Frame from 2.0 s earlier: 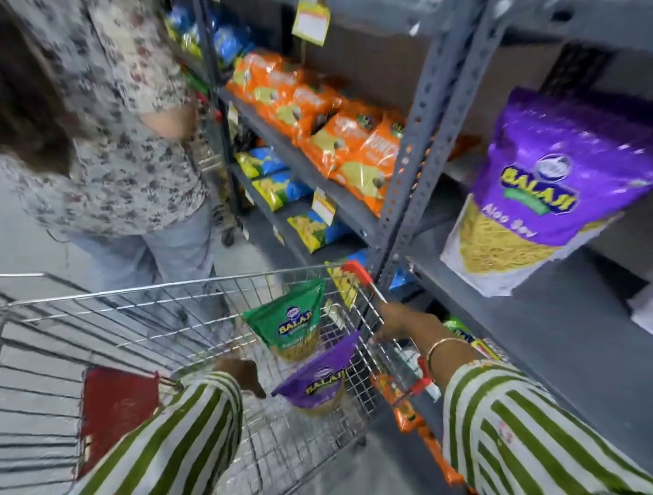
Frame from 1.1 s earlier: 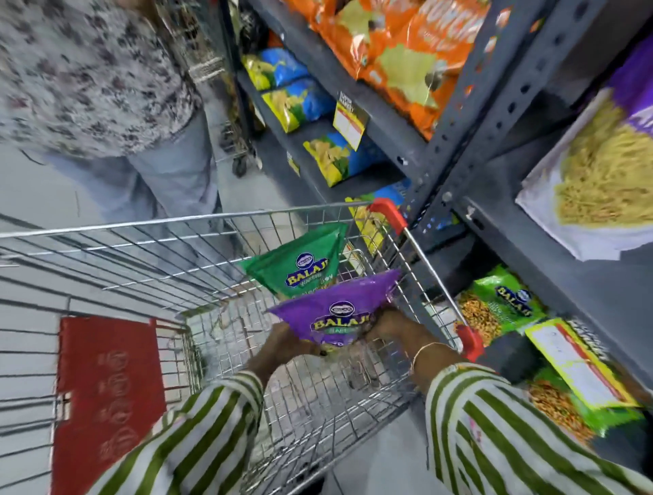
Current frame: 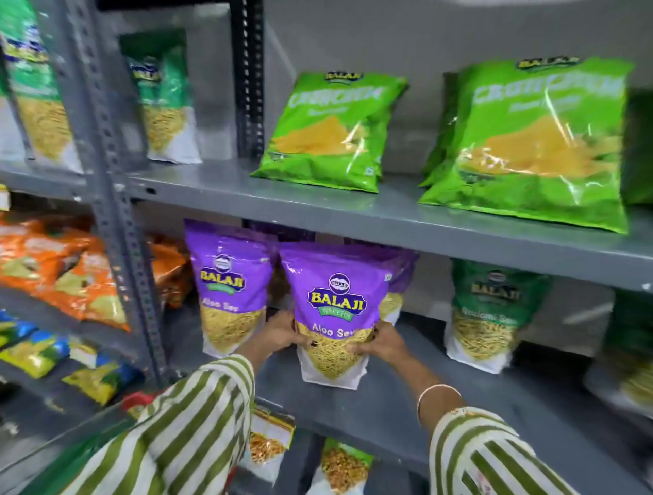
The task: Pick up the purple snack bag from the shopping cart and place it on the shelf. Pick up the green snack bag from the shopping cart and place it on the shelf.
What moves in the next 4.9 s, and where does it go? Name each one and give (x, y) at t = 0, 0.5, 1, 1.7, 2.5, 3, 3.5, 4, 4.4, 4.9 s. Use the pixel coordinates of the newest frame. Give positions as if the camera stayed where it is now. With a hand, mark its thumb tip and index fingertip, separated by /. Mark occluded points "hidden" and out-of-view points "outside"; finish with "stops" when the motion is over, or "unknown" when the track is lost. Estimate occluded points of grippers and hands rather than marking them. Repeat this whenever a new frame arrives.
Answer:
green Balaji Ratlami Sev bag: outside outside outside outside (109, 392) (333, 336) (463, 343) (469, 347) (521, 366) (529, 373)
left hand: (308, 352)/(312, 329) (303, 355)/(294, 331) (99, 466)/(94, 477) outside (93, 457)/(89, 425) (316, 396)/(302, 357) (431, 382)/(421, 355) (442, 395)/(430, 375) (492, 417)/(477, 394) (484, 427)/(458, 409)
right hand: (338, 351)/(352, 330) (345, 362)/(349, 348) (198, 427)/(220, 417) outside (142, 428)/(158, 397) (347, 388)/(356, 350) (473, 388)/(483, 363) (467, 402)/(481, 378) (523, 432)/(529, 403) (536, 463)/(546, 461)

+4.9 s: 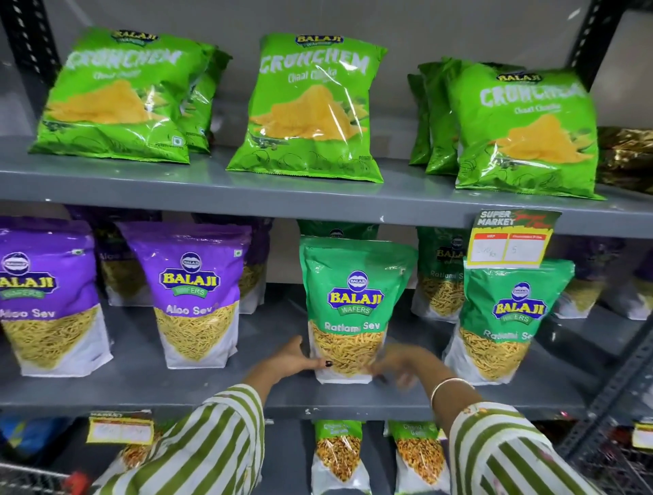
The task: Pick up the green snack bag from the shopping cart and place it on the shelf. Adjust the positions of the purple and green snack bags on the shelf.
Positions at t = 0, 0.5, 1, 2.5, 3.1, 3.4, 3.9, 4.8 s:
purple Balaji Aloo Sev bag: (191, 293) (194, 293) (199, 306) (210, 306) stops
left hand: (326, 361)/(311, 354) (183, 343)/(171, 327) (188, 350)/(177, 333) (341, 359)/(328, 338) (334, 359)/(315, 344) (380, 385)/(359, 360) (469, 327)/(460, 326) (216, 367)/(210, 390)
right hand: (361, 376)/(374, 373) (201, 338)/(231, 319) (206, 352)/(213, 329) (353, 362)/(368, 336) (351, 363)/(370, 336) (434, 379)/(451, 381) (511, 363)/(515, 346) (280, 402)/(282, 402)

